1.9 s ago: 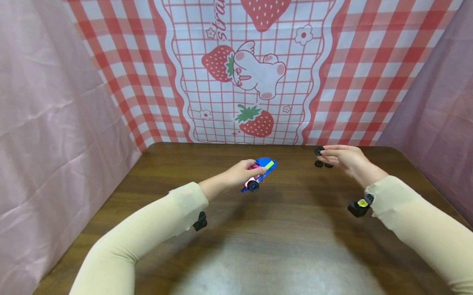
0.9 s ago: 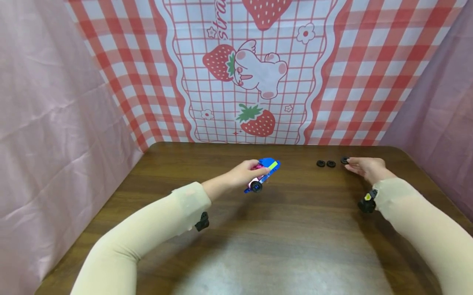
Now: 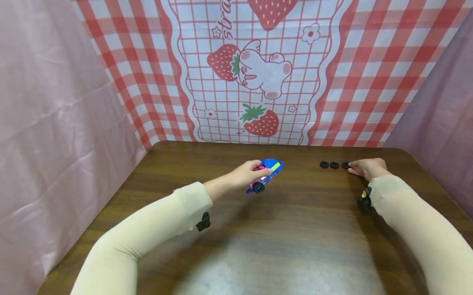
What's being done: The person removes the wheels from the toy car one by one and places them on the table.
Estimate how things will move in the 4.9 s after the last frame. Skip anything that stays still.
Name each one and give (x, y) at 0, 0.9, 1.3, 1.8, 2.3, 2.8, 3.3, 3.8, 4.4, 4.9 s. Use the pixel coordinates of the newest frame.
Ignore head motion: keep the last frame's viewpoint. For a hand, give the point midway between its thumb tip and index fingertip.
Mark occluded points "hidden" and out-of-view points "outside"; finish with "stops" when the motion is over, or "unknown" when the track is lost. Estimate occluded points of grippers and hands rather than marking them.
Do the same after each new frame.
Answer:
blue and pink toy car: (265, 175) (271, 175) (275, 175) (275, 172) (275, 169) stops
black toy wheel: (259, 187) (267, 189) (271, 189) (272, 186) (271, 183) (273, 181) stops
left hand: (273, 171) (280, 172) (282, 172) (282, 170) (281, 165) (282, 164) (281, 162) (281, 164) stops
right hand: (358, 163) (358, 166) (355, 162) (344, 156) (326, 157) (300, 166) (280, 177) (276, 182) stops

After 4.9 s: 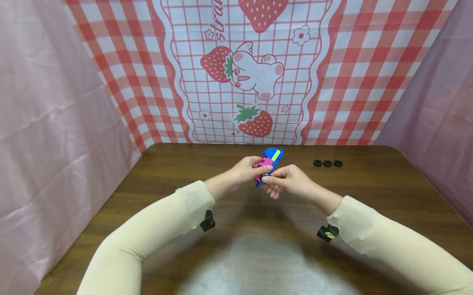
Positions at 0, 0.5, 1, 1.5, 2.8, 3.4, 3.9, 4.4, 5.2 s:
black toy wheel: (265, 178) (267, 179) (264, 175) (270, 172) (313, 157) (335, 155) (345, 158) (348, 163) (348, 164)
right hand: (268, 183) (268, 185) (268, 178) (277, 170) (319, 154) (339, 153) (352, 157) (361, 160) (363, 162)

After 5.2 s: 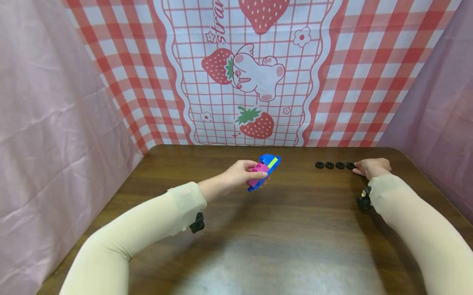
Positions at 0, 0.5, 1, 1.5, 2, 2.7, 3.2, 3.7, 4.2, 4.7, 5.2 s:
blue and pink toy car: (262, 171) (261, 169) (261, 164) (259, 162) (261, 165) (259, 164) (259, 160) (261, 157) (264, 160) (266, 166) (266, 167)
left hand: (270, 171) (268, 170) (268, 165) (263, 164) (264, 165) (263, 165) (253, 157) (255, 154) (258, 159) (260, 164) (261, 166)
right hand: (366, 164) (360, 156) (340, 146) (318, 144) (289, 155) (278, 161) (277, 157) (278, 155) (280, 158) (281, 163) (282, 165)

